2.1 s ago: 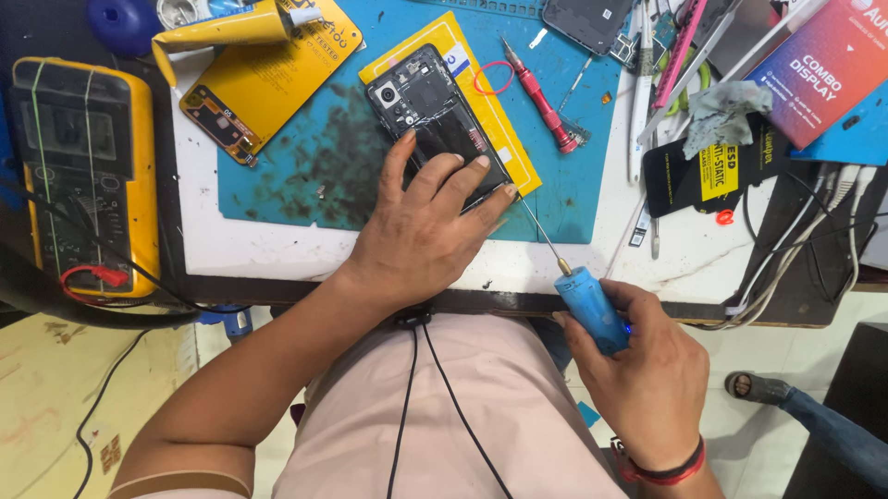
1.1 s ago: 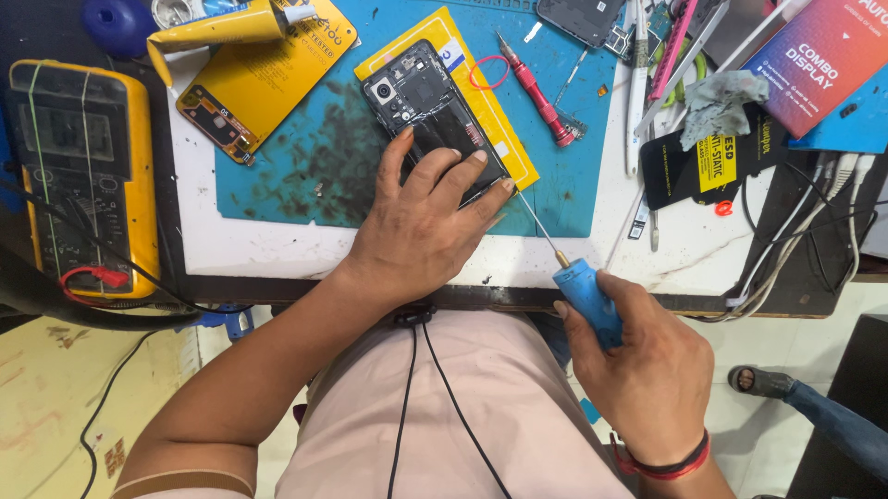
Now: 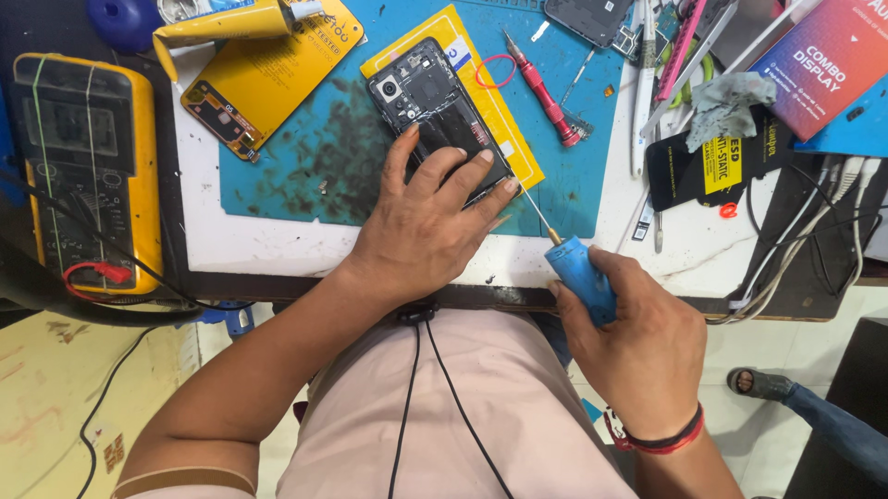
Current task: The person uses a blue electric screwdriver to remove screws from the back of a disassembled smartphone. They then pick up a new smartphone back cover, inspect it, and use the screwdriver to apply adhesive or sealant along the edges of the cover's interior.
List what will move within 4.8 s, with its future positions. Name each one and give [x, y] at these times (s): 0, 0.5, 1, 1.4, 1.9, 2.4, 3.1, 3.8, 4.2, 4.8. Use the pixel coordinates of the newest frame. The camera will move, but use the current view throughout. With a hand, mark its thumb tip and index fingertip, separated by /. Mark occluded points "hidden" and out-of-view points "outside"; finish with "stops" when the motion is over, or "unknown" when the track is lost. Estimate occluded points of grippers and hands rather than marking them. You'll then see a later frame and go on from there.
blue electric screwdriver tool: [581, 279] [578, 270] [576, 267] [574, 261] [577, 262] [569, 248] [560, 235] [589, 289] [579, 360] [582, 296]
left hand: [494, 222]/[510, 186] [494, 221]/[510, 183] [494, 221]/[509, 183] [496, 222]/[509, 183] [502, 215]/[499, 158] [494, 213]/[484, 147] [494, 215]/[484, 147] [486, 250]/[496, 199] [442, 322]/[444, 311] [434, 307]/[449, 297]
right hand: [556, 287]/[592, 259] [555, 281]/[589, 249] [553, 276]/[588, 244] [552, 273]/[587, 239] [555, 271]/[590, 241] [546, 261]/[578, 225] [538, 249]/[570, 210] [567, 311]/[588, 268] [579, 401]/[567, 343] [566, 316]/[585, 265]

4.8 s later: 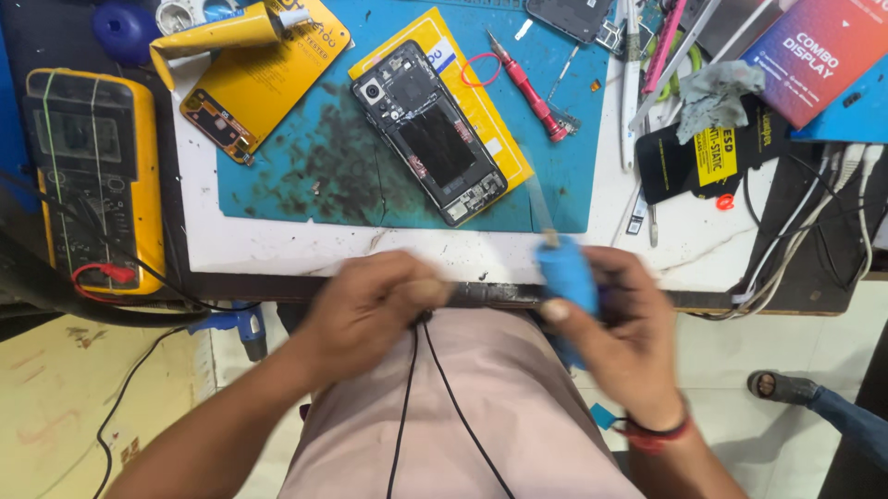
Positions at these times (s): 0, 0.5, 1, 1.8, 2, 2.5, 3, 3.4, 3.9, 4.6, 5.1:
blue electric screwdriver tool: [569, 284] [481, 286] [487, 272] [498, 287] [493, 290] [504, 304] [540, 343] [561, 371] [458, 300] [574, 264] [567, 266]
pink craft knife: [666, 39] [682, 16] [694, 117] [719, 105] [681, 114] [600, 137] stops
left hand: [418, 295]/[436, 287] [517, 296]/[507, 230] [525, 284]/[511, 217] [520, 304]/[512, 248] [517, 304]/[508, 249] [526, 320]/[530, 259] [539, 366]/[578, 325] [553, 395]/[608, 368] [492, 320]/[493, 261] [490, 216]/[472, 140] [490, 216]/[482, 154]
right hand: [553, 304]/[572, 254] [667, 42]/[702, 19] [700, 140]/[665, 125] [674, 168]/[686, 190] [676, 153]/[678, 150] [623, 217]/[631, 175] [697, 353]/[710, 327] [746, 415]/[770, 395] [760, 303]/[776, 261] [549, 272]/[585, 240] [541, 271]/[578, 243]

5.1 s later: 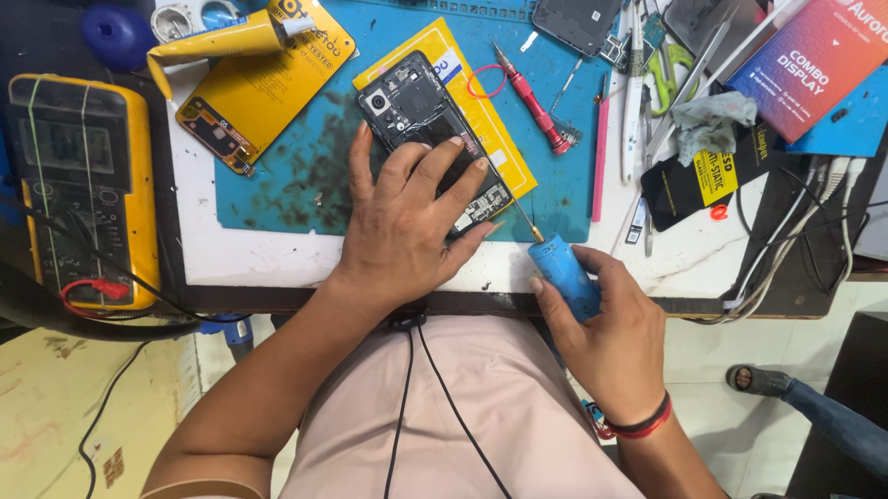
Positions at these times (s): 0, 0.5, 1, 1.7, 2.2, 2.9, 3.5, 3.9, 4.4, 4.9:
blue electric screwdriver tool: [566, 277] [559, 260] [543, 241] [576, 298] [574, 253] [548, 236] [546, 233] [548, 233] [545, 221] [545, 219]
left hand: [490, 227]/[482, 166] [490, 225]/[483, 166] [490, 225]/[483, 166] [441, 254]/[443, 233] [440, 239]/[429, 220] [475, 191]/[470, 135] stops
right hand: [540, 282]/[577, 255] [539, 264]/[571, 237] [522, 245]/[556, 216] [552, 314]/[573, 269] [550, 264]/[580, 231] [522, 245]/[557, 213] [521, 242]/[554, 210] [521, 239]/[558, 209] [519, 232]/[555, 200] [518, 233]/[554, 196]

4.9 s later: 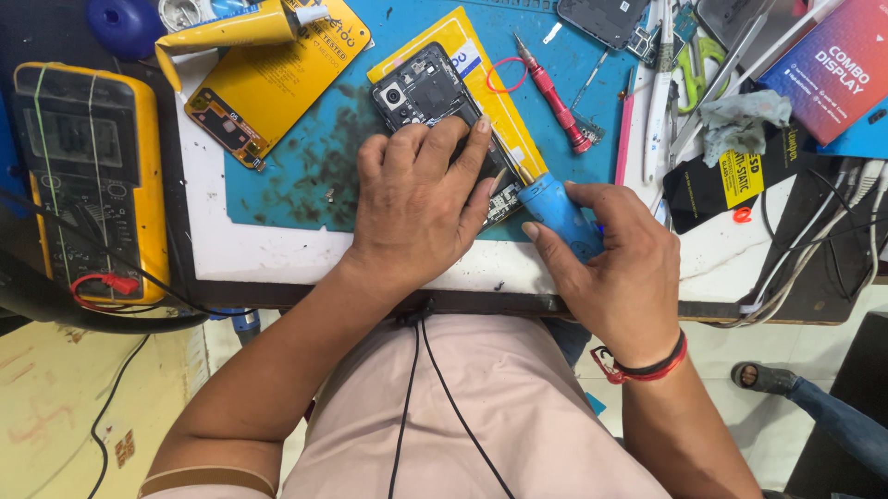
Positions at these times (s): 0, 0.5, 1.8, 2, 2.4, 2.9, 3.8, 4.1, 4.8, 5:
blue electric screwdriver tool: [561, 216] [556, 209] [550, 205] [547, 201] [543, 192] [577, 216] [583, 344] [589, 350] [636, 288] [636, 286]
left hand: [488, 186]/[483, 125] [488, 187]/[483, 126] [491, 187]/[483, 125] [490, 188]/[481, 125] [487, 187]/[481, 124] [474, 189]/[467, 119] [452, 317]/[452, 309] [442, 305]/[435, 300] [475, 233]/[503, 170] [485, 239]/[500, 173]
right hand: [532, 230]/[570, 193] [528, 223]/[569, 187] [522, 219]/[562, 181] [519, 215]/[558, 177] [514, 207]/[553, 166] [545, 227]/[583, 192] [570, 377]/[566, 326] [588, 387]/[578, 330] [605, 298]/[643, 263] [607, 298]/[644, 262]

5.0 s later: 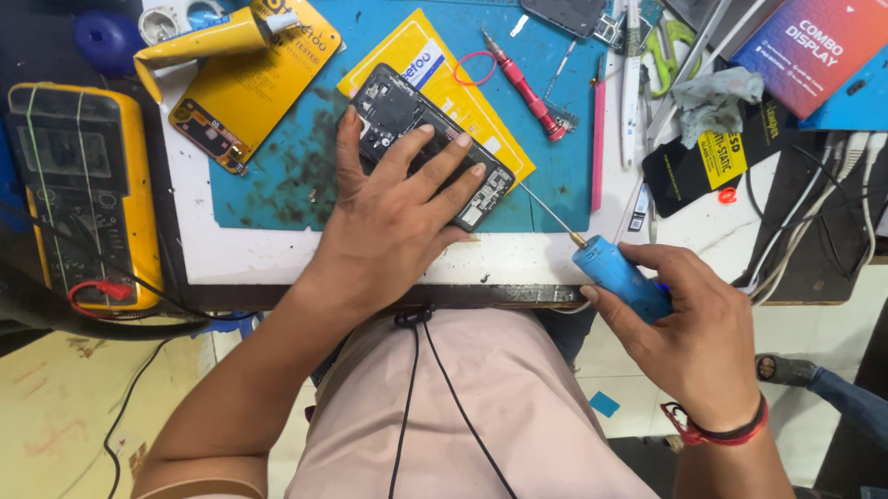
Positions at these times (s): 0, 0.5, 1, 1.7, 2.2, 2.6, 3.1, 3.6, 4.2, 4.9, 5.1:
blue electric screwdriver tool: [620, 279] [629, 273] [635, 272] [633, 274] [634, 267] [630, 250] [625, 241] [607, 230] [572, 212] [543, 203] [526, 193]
left hand: [468, 238]/[478, 171] [499, 234]/[505, 183] [491, 223]/[515, 177] [484, 227]/[516, 176] [479, 230]/[514, 178] [478, 230]/[515, 177] [482, 228]/[515, 177] [495, 228]/[516, 180] [483, 233]/[514, 183] [480, 239]/[506, 191] [479, 237]/[503, 192]
right hand: [592, 292]/[627, 254] [609, 286]/[634, 245] [611, 283]/[641, 247] [606, 287]/[637, 251] [613, 284]/[636, 243] [607, 271]/[632, 225] [598, 266]/[624, 216] [584, 251]/[605, 199] [556, 238]/[570, 183] [533, 229]/[542, 175] [518, 220]/[525, 163]

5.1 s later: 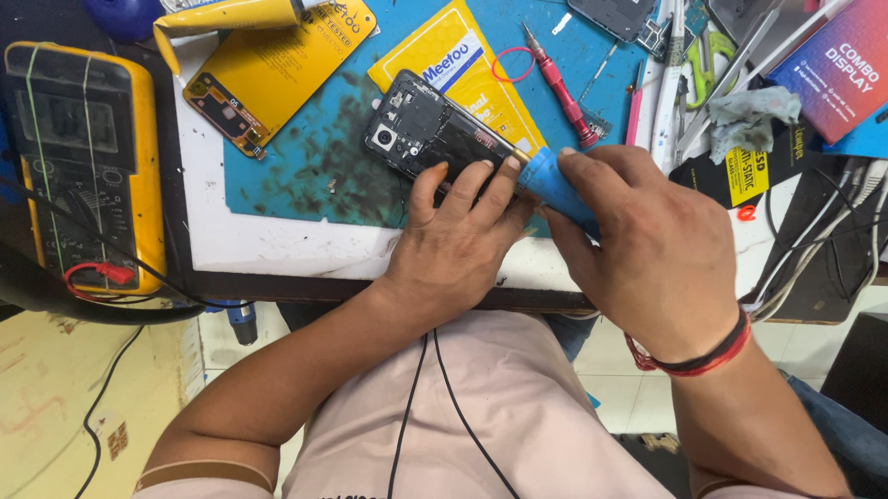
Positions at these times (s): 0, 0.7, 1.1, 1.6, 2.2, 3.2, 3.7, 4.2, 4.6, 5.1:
blue electric screwdriver tool: [561, 191] [535, 169] [534, 164] [611, 181] [589, 256] [578, 244] [574, 243] [570, 229] [569, 218] [549, 230]
black disassembled smartphone: [452, 144] [448, 146] [448, 146] [453, 151] [431, 148] [432, 155] [432, 159] [429, 159] [431, 159] [435, 154]
left hand: [501, 233]/[529, 189] [496, 238]/[527, 193] [495, 236]/[526, 195] [491, 238]/[513, 141] [488, 188]/[492, 125] [488, 187]/[489, 124] [485, 185]/[489, 122] [488, 186]/[491, 123] [486, 188]/[491, 127] [487, 181]/[485, 116]
right hand: [549, 218]/[563, 161] [530, 201]/[539, 140] [523, 192]/[536, 137] [578, 196]/[627, 156] [563, 262]/[602, 227] [555, 252]/[589, 217] [553, 251]/[586, 217] [548, 243]/[581, 202] [547, 233]/[580, 188] [557, 206]/[544, 183]

